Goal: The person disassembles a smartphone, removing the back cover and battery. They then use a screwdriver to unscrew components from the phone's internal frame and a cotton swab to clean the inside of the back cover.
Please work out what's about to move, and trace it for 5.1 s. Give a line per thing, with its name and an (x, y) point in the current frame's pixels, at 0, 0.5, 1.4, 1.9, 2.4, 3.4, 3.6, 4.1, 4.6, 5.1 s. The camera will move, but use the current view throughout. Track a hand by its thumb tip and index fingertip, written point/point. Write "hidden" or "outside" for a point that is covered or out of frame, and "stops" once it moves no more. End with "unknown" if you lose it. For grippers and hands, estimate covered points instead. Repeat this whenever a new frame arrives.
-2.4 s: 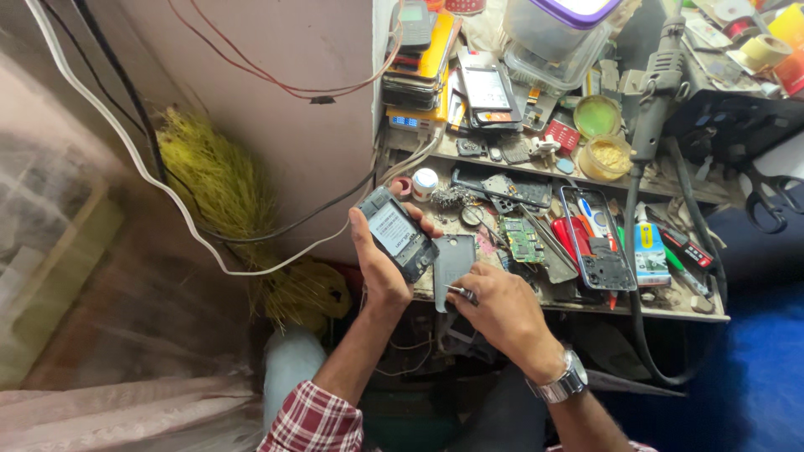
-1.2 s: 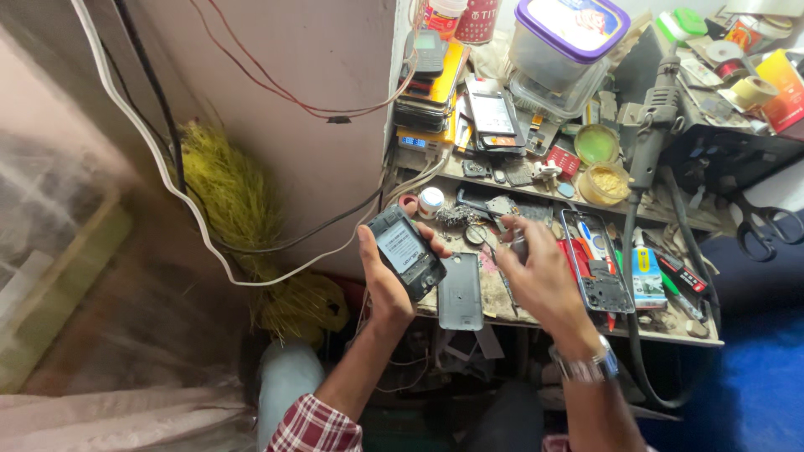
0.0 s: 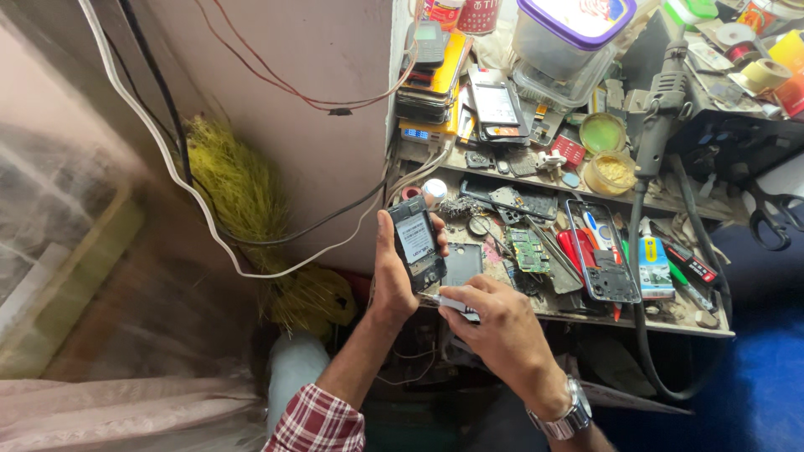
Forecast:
black smartphone without its back cover: (416, 244) (414, 226) (446, 241) (444, 237) (442, 236) (433, 235) (429, 236) (400, 249) (401, 251) (399, 257)
small precision screwdriver: (457, 306) (462, 301) (471, 292) (476, 288) (474, 287) (472, 284) (478, 279) (471, 280) (463, 281) (455, 281)
left hand: (377, 213)/(430, 202) (396, 212)/(427, 208) (425, 201)/(457, 193) (425, 199)/(456, 193) (425, 202)/(454, 194) (415, 201)/(444, 192) (406, 201)/(438, 192) (360, 216)/(418, 224) (360, 216)/(415, 206) (363, 220)/(411, 205)

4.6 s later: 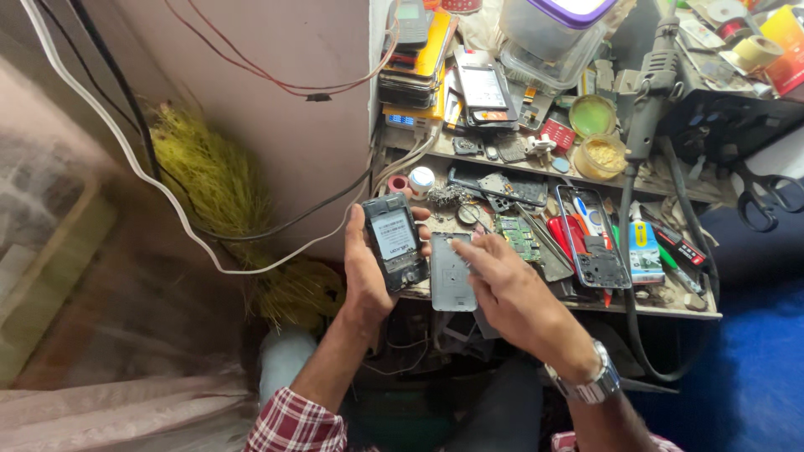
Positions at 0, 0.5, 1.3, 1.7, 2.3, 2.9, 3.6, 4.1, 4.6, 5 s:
black smartphone without its back cover: (394, 241) (392, 247) (358, 380) (367, 418) (359, 382) (359, 384) (350, 389) (348, 391) (345, 391) (345, 385)
small precision screwdriver: (459, 271) (451, 272) (427, 400) (414, 362) (426, 395) (390, 393) (433, 400) (423, 399) (424, 399) (417, 392)
left hand: (351, 205)/(407, 194) (354, 208)/(403, 193) (317, 362)/(346, 322) (313, 375)/(374, 385) (325, 361)/(385, 349) (332, 365)/(379, 349) (316, 365)/(371, 350) (315, 370)/(360, 346) (312, 368)/(360, 347) (312, 363)/(355, 340)
right hand: (468, 276)/(456, 243) (433, 277)/(439, 258) (403, 409)/(399, 406) (392, 384)/(390, 381) (426, 406)/(422, 380) (384, 408)/(387, 380) (419, 406)/(419, 383) (412, 403)/(414, 384) (411, 401)/(414, 386) (406, 396)/(410, 379)

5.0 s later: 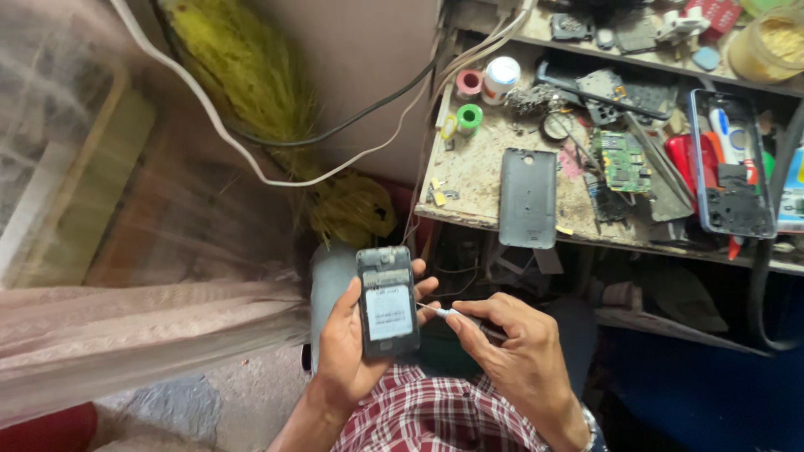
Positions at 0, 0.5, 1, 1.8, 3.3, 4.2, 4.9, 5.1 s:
black smartphone without its back cover: (387, 303) (383, 290) (381, 288) (387, 283) (542, 113) (523, 113) stops
small precision screwdriver: (465, 320) (429, 354) (422, 354) (415, 354) (568, 187) (552, 184) stops
left hand: (353, 276)/(401, 257) (351, 266)/(394, 248) (354, 266)/(384, 238) (365, 266)/(391, 229) (545, 77)/(559, 66) (523, 85)/(522, 70) stops
right hand: (452, 323)/(458, 305) (415, 362)/(421, 339) (409, 363)/(413, 339) (413, 376)/(409, 353) (561, 189)/(558, 159) (543, 187)/(544, 162) (549, 177)/(546, 161) (546, 181)/(546, 161)

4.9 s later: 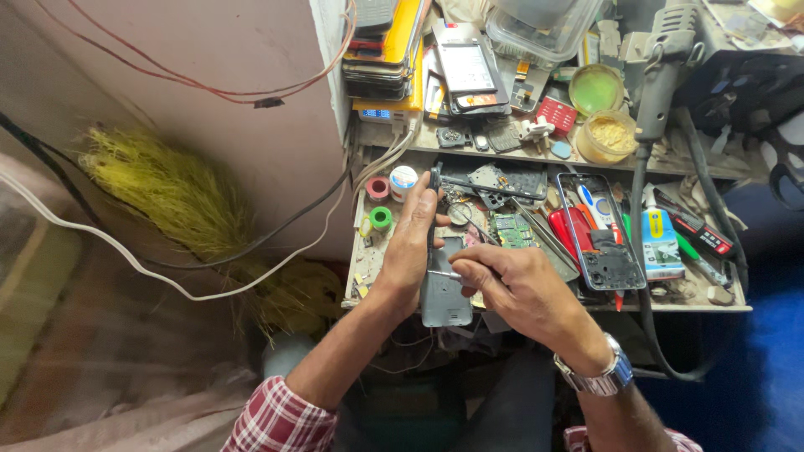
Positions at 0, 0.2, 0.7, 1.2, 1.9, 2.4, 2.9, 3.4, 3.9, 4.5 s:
black smartphone without its back cover: (433, 211) (433, 212) (422, 219) (359, 257) (362, 251) (354, 253) (386, 260) (416, 233) (422, 228) (423, 229)
small precision screwdriver: (462, 277) (461, 276) (482, 275) hidden hidden (432, 309) (426, 308) (462, 288) (470, 282) (474, 279)
left hand: (426, 196)/(428, 176) (425, 196)/(427, 176) (413, 197)/(421, 176) (333, 233)/(373, 214) (329, 231)/(371, 206) (317, 231)/(363, 206) (364, 252)/(404, 218) (402, 217)/(427, 182) (407, 208)/(433, 179) (409, 210)/(436, 186)
right hand: (456, 275)/(454, 258) (455, 279)/(454, 259) (464, 287)/(466, 268) (461, 280)/(465, 275) (455, 303)/(445, 257) (422, 321)/(422, 296) (419, 312)/(430, 305) (447, 293)/(445, 266) (455, 291)/(453, 262) (461, 287)/(461, 267)

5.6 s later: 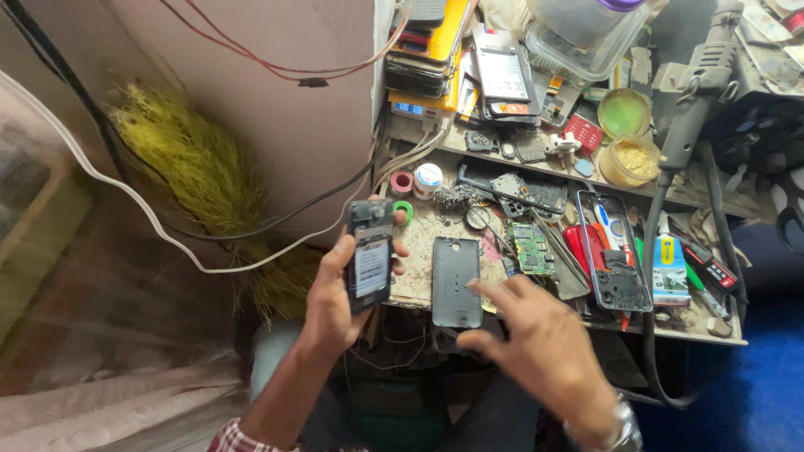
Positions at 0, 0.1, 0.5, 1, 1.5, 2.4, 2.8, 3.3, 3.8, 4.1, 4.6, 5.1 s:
black smartphone without its back cover: (369, 255) (359, 259) (336, 292) (328, 319) (331, 323) (448, 202) (462, 174) (418, 238) (440, 297) (422, 297) (363, 287) (363, 310)
small precision screwdriver: hidden hidden (471, 315) (488, 275) (504, 240) (518, 215) (536, 209) (604, 210) (559, 223) (555, 226) (507, 258) (496, 254)
long thin metal pry tool: (499, 241) (499, 241) (499, 241) hidden hidden (497, 211) (504, 203) (563, 225) (516, 223) (495, 223) (424, 223) (422, 246)
left hand: (346, 235)/(379, 202) (334, 240)/(367, 203) (311, 275)/(346, 239) (302, 306)/(338, 265) (304, 310)/(342, 270) (461, 206)/(466, 193) (474, 186)/(477, 183) (441, 231)/(451, 210) (464, 306)/(471, 264) (451, 296)/(452, 252) (396, 305)/(392, 255) (393, 329)/(392, 283)
right hand: (466, 335)/(474, 281) (459, 347)/(462, 305) (465, 325)/(470, 305) (485, 238)/(496, 218) (494, 248)/(500, 222) (499, 221)/(497, 210) (513, 215)/(510, 208) (563, 193)/(555, 194) (523, 207)/(517, 210) (520, 212)/(511, 204) (503, 282)/(509, 261) (487, 281)/(493, 257)

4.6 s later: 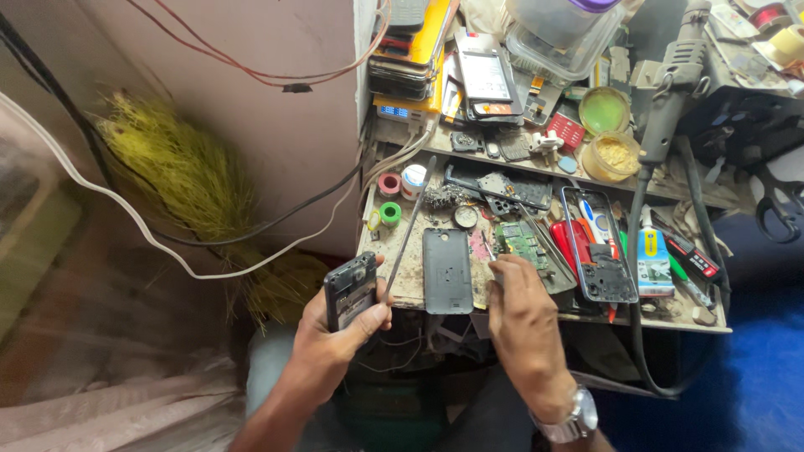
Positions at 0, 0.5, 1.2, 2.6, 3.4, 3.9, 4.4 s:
black smartphone without its back cover: (352, 294) (353, 317) (372, 291) (411, 248) stops
long thin metal pry tool: (410, 229) (409, 251) (566, 298) (527, 309) (504, 357) (490, 367) (502, 354)
left hand: (385, 310)/(380, 261) (383, 334)/(382, 288) (376, 275)/(389, 246) (425, 251)/(411, 203) (433, 257)/(399, 195) (434, 268)/(392, 198) (429, 267)/(391, 197)
right hand: (491, 283)/(497, 263) (476, 283)/(480, 259) (548, 293)/(541, 285) (477, 302)/(478, 294) (446, 310)/(454, 298) stops

